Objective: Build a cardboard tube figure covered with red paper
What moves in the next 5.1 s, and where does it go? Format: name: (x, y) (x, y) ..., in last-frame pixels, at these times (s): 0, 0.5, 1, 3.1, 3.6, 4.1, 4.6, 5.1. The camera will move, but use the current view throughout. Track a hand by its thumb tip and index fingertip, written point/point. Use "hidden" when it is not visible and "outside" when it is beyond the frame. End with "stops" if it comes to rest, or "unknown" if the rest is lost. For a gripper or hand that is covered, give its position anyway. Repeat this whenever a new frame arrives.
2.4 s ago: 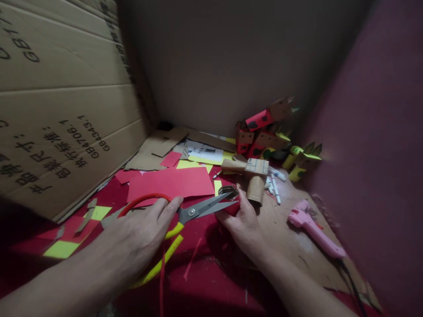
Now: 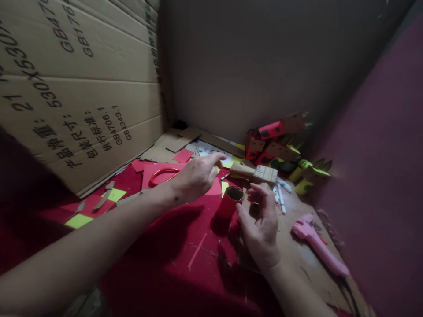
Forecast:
scissors with red and yellow handles: (165, 174) (165, 174) (165, 174) (200, 201) (187, 183) (178, 171) (175, 172) (172, 172)
red paper-covered tube: (230, 203) (232, 197) (231, 196) (241, 212) (241, 212) (240, 204) (232, 203) (232, 202)
left hand: (216, 170)/(225, 162) (237, 210)/(242, 182) (233, 210)/(242, 179) (193, 205)/(204, 197) unknown
right hand: (239, 205)/(251, 186) (243, 202)/(239, 199) (255, 191)/(251, 194) (230, 216)/(232, 198) (228, 218)/(231, 198) (227, 211)/(232, 194) (221, 216)/(227, 196) (219, 216)/(226, 200)

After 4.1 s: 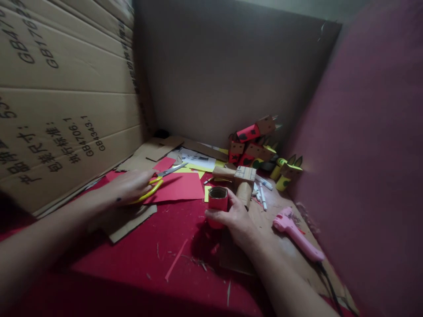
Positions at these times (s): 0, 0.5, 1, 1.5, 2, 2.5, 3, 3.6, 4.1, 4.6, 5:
red paper-covered tube: (218, 204) (211, 205) (212, 204) (210, 207) (213, 204) (211, 205) (210, 205) (208, 205) (213, 196) (211, 198) (210, 198)
left hand: (158, 181)/(156, 184) (184, 162)/(188, 165) (197, 183)/(201, 185) (198, 183)/(203, 190) (199, 182)/(202, 191) (195, 185)/(203, 184) (199, 186)/(203, 188) (196, 186)/(205, 187) (198, 188)/(207, 184) (214, 207)/(220, 196) (213, 212)/(220, 196)
right hand: (204, 212)/(211, 196) (199, 219)/(206, 198) (199, 220)/(206, 202) (199, 219)/(205, 203) (201, 216)/(208, 197) (203, 217)/(206, 199) (202, 213)/(204, 203) (203, 219)/(202, 202) (204, 203)/(208, 189) (200, 209)/(205, 193) (200, 209)/(203, 192)

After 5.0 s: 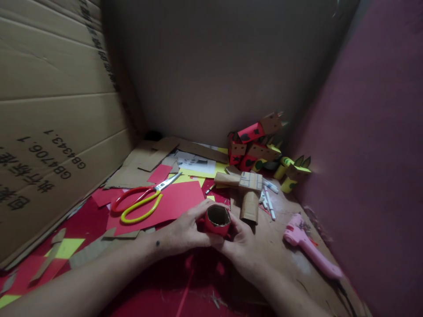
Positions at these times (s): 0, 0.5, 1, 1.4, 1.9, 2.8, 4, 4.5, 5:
scissors with red and yellow handles: (147, 198) (147, 198) (147, 198) (147, 198) (147, 198) (149, 203) hidden (147, 179) (136, 176)
red paper-covered tube: (217, 221) (208, 201) (210, 209) (216, 213) (210, 221) hidden (225, 223) stops
red paper sheet: (160, 205) (160, 205) (160, 205) (160, 205) (160, 205) (160, 205) (165, 206) (172, 202) (180, 202)
left hand: (223, 240)/(228, 216) (216, 215)/(216, 202) (216, 219)/(215, 206) (216, 235)/(218, 217) (222, 233)/(225, 209) (169, 185)/(169, 178) unknown
right hand: (208, 238)/(208, 214) (216, 230)/(218, 210) unknown

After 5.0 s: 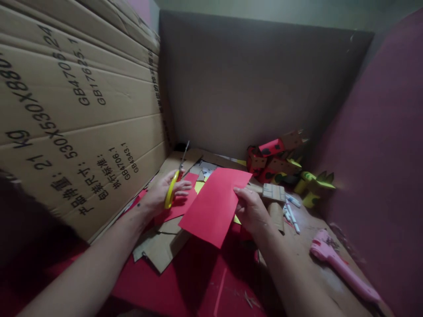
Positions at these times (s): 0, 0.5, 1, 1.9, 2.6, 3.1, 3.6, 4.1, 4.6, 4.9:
scissors with red and yellow handles: (175, 180) (192, 191) (200, 183) (227, 170) (224, 175) (222, 177) (225, 178) (222, 180) (224, 181) (214, 192)
red paper sheet: (215, 204) (209, 211) (213, 198) (247, 168) (249, 171) (248, 170) (249, 172) (248, 173) (253, 167) (262, 158)
brown cardboard tube figure: (273, 198) (273, 198) (271, 199) (275, 200) (274, 201) (272, 202) (272, 202) (272, 202) (276, 199) (283, 195)
left hand: (189, 184)/(186, 173) (200, 203)/(197, 188) (206, 192)/(205, 180) (237, 175)/(233, 166) (236, 176)/(229, 173) (233, 177)/(228, 176) (236, 174)/(230, 177) (233, 182)/(226, 180) (230, 176)/(230, 177) (222, 187)/(220, 183)
right hand: (232, 189)/(237, 194) (227, 197)/(226, 197) (258, 197)/(253, 186) (261, 195)/(253, 184) (260, 195)/(253, 184) (258, 196)/(250, 185) (258, 196)/(250, 186) (260, 196)/(252, 186) (264, 191)/(257, 181) (274, 182)/(266, 171)

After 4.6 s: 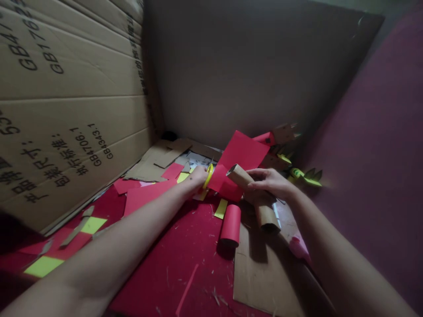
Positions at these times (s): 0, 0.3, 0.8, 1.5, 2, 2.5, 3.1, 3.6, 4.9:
scissors with red and yellow handles: (209, 174) (197, 185) (182, 187) stops
red paper sheet: (238, 161) (246, 151) (242, 154) (242, 154) (241, 155) (241, 159) (234, 164) (234, 159) hidden
brown cardboard tube figure: (258, 195) (264, 192) (259, 203) (253, 218) (249, 222) (248, 225) (243, 228) (245, 218) hidden
left hand: (216, 169)/(216, 171) (205, 181)/(204, 176) (232, 188)/(232, 194) (238, 197)/(238, 193) (236, 193)/(236, 201) (235, 190)/(233, 202) (235, 190)/(237, 185) (230, 185)/(234, 185) unknown
right hand: (248, 187)/(242, 176) (258, 178)/(251, 165) (251, 186)/(245, 170) (242, 197)/(237, 180) (239, 193)/(235, 180) (236, 201)/(234, 188) (239, 201)/(239, 193) (250, 216)/(262, 179) (256, 224)/(265, 186)

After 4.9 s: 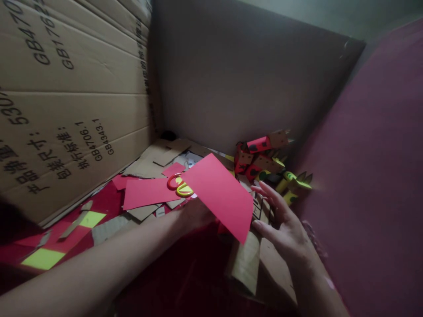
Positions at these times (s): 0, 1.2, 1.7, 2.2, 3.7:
red paper sheet: hidden (233, 173) (237, 170) (227, 179) (244, 178)
brown cardboard tube figure: hidden (243, 227) (244, 226) (239, 226) (259, 228)
right hand: (253, 220)/(262, 185) (245, 193)/(233, 195) (247, 194)/(236, 193) (236, 208)/(234, 194) (241, 198)/(248, 190)

